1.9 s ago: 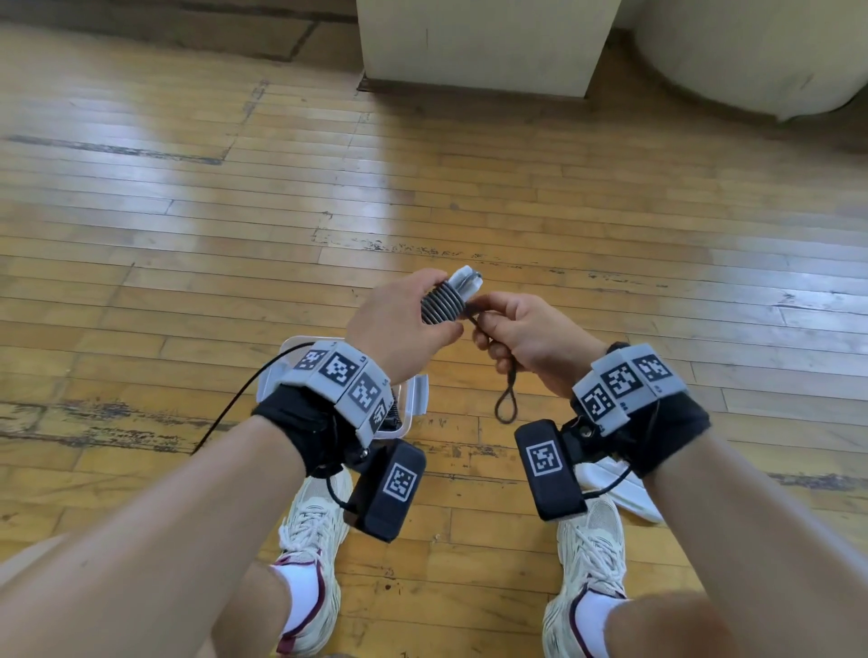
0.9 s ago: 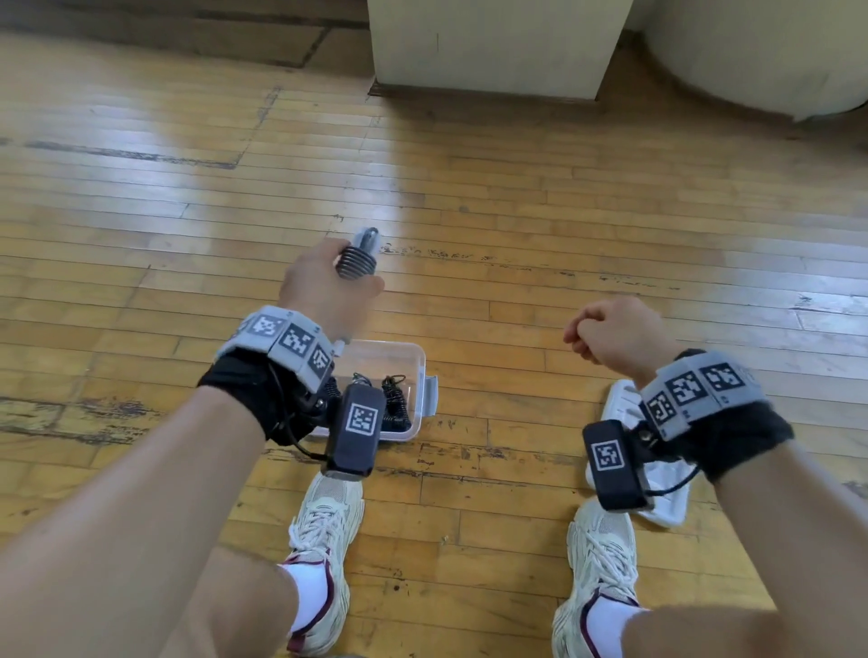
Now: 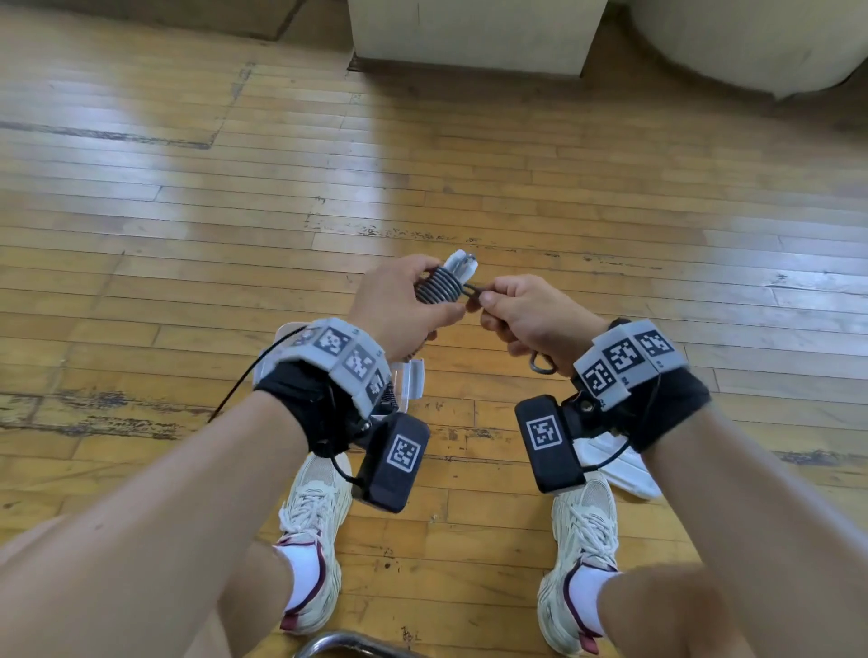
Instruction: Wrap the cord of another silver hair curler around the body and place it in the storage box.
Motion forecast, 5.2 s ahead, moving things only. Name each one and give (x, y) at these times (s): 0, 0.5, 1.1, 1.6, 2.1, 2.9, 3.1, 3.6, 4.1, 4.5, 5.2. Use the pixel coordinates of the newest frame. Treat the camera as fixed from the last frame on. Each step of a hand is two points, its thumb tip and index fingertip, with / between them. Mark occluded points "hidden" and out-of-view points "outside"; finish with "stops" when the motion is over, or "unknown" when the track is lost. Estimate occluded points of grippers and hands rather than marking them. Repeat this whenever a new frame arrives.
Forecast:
silver hair curler with dark wrapped cord: (435, 290) (483, 315) (456, 302) (464, 315) (468, 311) (442, 318) (441, 317) (434, 322) (455, 320) (453, 324) (447, 334)
left hand: (466, 306)/(453, 275) (464, 334)/(468, 277) (468, 323)/(469, 266) (487, 336)/(468, 282) (445, 324)/(471, 271) (475, 319)/(465, 280) (475, 316)/(462, 264) (469, 321)/(463, 294) (488, 320)/(478, 282) (489, 320)/(479, 287) (462, 274)/(479, 307)
right hand: (480, 295)/(465, 311) (471, 289)/(474, 314) (492, 290)/(477, 309) (497, 274)/(484, 301) (488, 303)/(476, 312) (491, 289)/(476, 289) (488, 287)/(479, 287) (470, 305)/(470, 286) (501, 257)/(506, 238) (492, 263)/(494, 245) (482, 285)/(482, 270)

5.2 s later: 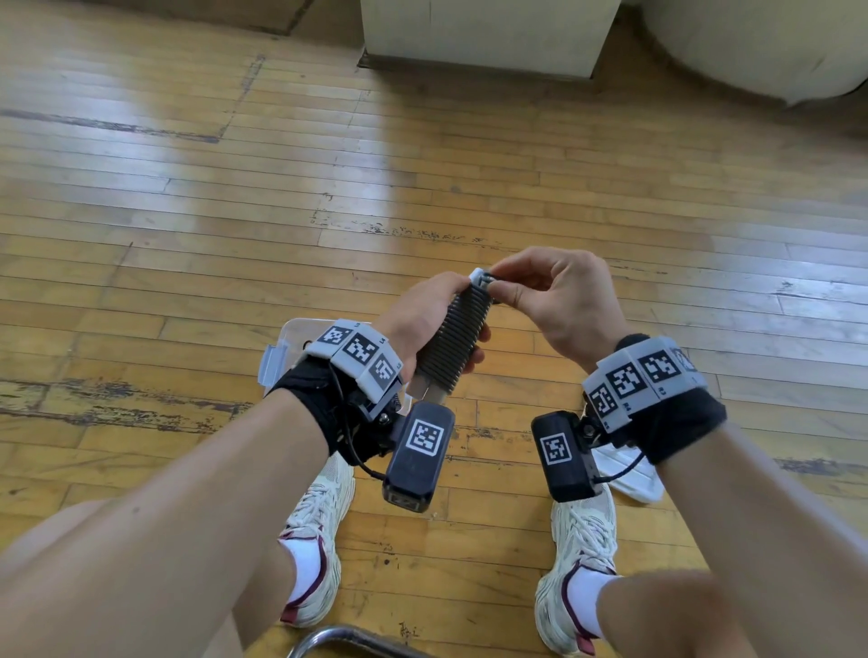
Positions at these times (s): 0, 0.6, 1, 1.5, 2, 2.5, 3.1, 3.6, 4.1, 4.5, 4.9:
left hand: (472, 276)/(487, 309) (480, 276)/(487, 301) (478, 272)/(489, 290) (484, 280)/(488, 298) (482, 263)/(486, 286) (480, 266)/(491, 298) (467, 257)/(494, 286) (475, 253)/(494, 283) (473, 261)/(491, 279) (486, 274)/(496, 282) (490, 270)/(502, 291)
right hand: (491, 288)/(492, 273) (492, 299)/(501, 286) (492, 282)/(497, 273) (495, 289)/(492, 271) (490, 290)/(487, 263) (492, 281)/(483, 260) (493, 269)/(486, 254) (497, 269)/(487, 254) (488, 277)/(495, 271) (495, 282)/(498, 279) (503, 284)/(502, 267)

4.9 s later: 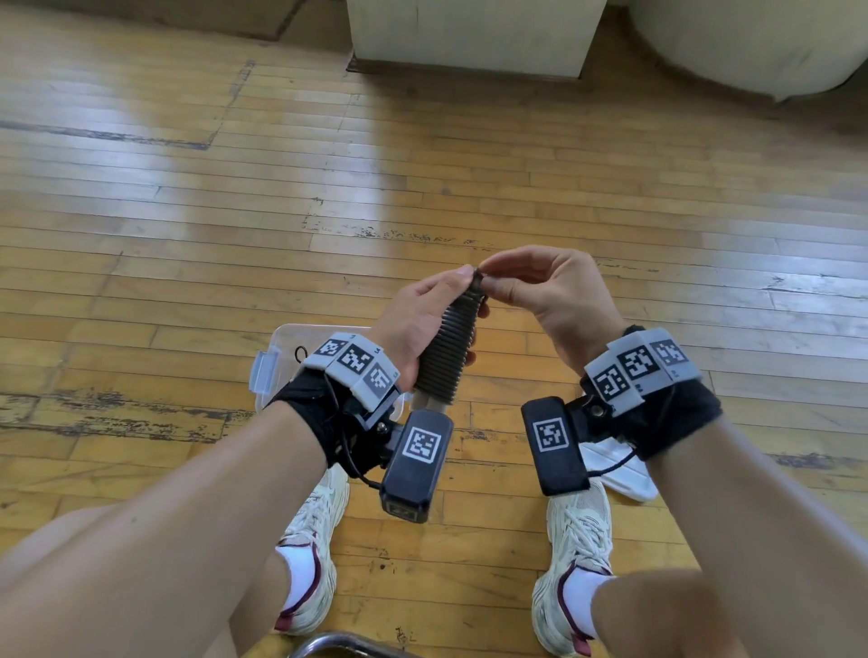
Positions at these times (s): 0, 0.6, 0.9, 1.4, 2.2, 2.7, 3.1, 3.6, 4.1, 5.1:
silver hair curler with dark wrapped cord: (449, 342) (455, 313) (454, 321) (446, 323) (459, 339) (464, 360) (456, 353) (440, 366) (439, 363) (396, 333)
left hand: (471, 274)/(485, 294) (482, 321)/(472, 323) (474, 338)/(465, 335) (481, 335)/(459, 323) (487, 351)/(452, 328) (479, 360)/(452, 339) (460, 366)/(464, 332) (459, 373)/(451, 364) (468, 378)/(458, 371) (408, 309)/(398, 307)
right hand: (485, 287)/(484, 270) (477, 305)/(472, 302) (474, 322)/(472, 314) (468, 318)/(472, 318) (469, 317)/(474, 330) (466, 344)/(475, 354) (476, 339)/(482, 341) (453, 361)/(456, 345) (463, 366)/(467, 355) (388, 370)/(392, 314)

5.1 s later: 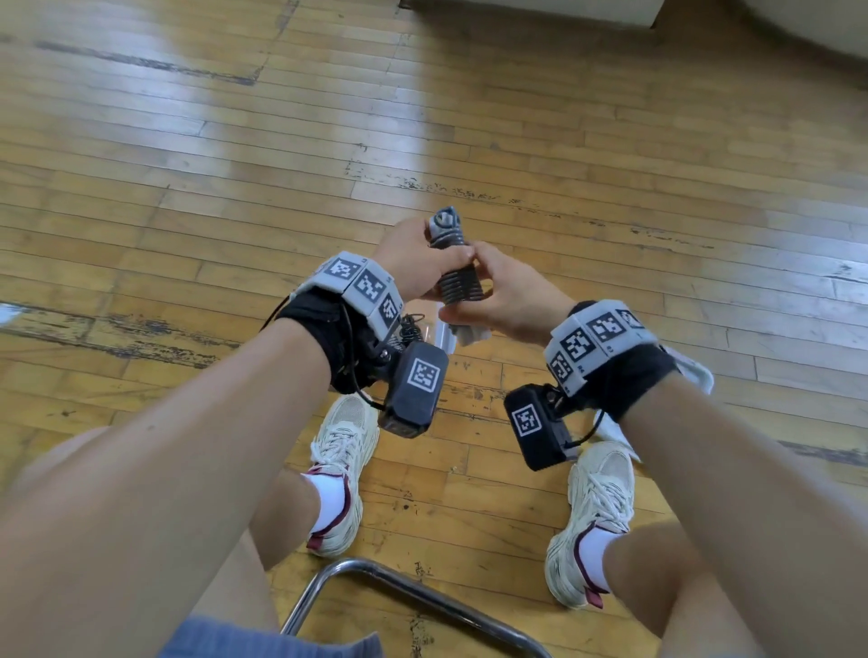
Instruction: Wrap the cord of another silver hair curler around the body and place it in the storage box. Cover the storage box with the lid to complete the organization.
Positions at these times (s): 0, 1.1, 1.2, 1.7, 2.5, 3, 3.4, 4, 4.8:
silver hair curler with dark wrapped cord: (457, 274) (380, 329) (384, 331) (398, 325) stops
white box lid with grey handle: (654, 400) (654, 400) (654, 400) (654, 400) (654, 400) (742, 378) (737, 359) (773, 277) (472, 236)
left hand: (470, 252)/(461, 248) (358, 305)/(355, 301) (364, 314)/(362, 309) (420, 296)/(420, 279) (605, 373)/(599, 346) (622, 406)/(625, 389) (613, 380)/(610, 370) (592, 275)/(606, 224) (384, 241)/(389, 208)
right hand: (446, 311)/(452, 256) (403, 335)/(395, 319) (402, 337)/(395, 320) (435, 292)/(425, 278) (625, 386)/(639, 369) (662, 411)/(676, 405) (662, 386)/(660, 382) (667, 290)/(654, 286) (498, 243)/(494, 213)

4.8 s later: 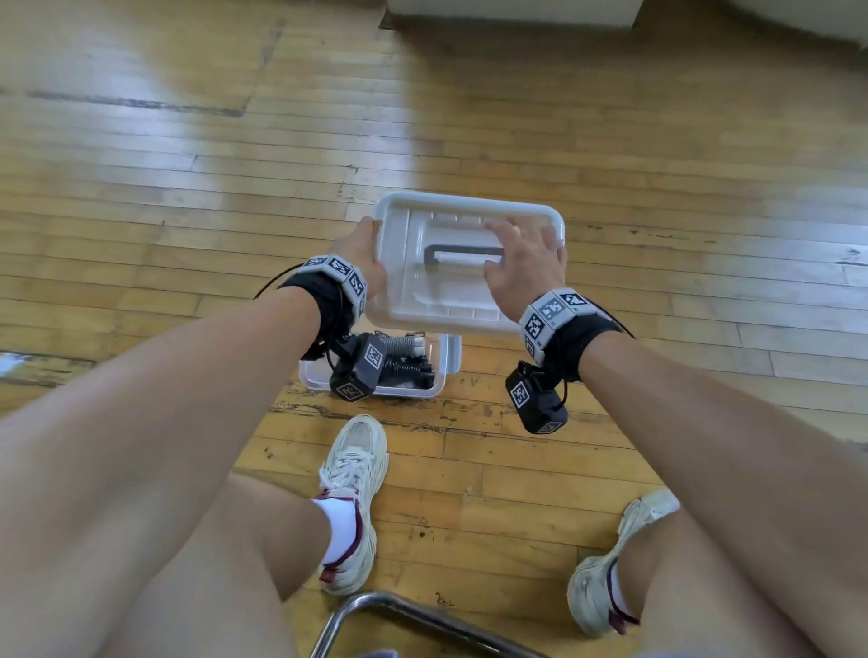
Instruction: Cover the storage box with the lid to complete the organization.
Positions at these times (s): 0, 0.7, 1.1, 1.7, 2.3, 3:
white box lid with grey handle: (467, 263) (368, 317) (363, 332) stops
left hand: (379, 267)/(382, 233) (306, 319)/(311, 304) (304, 340)/(308, 323) (301, 350)/(310, 331) (313, 343)/(305, 349) (311, 340)/(311, 342)
right hand: (494, 262)/(488, 231) (446, 325)/(451, 311) (441, 345)/(448, 323) (440, 362)/(449, 327) (434, 362)/(449, 355) (440, 353)/(441, 349)

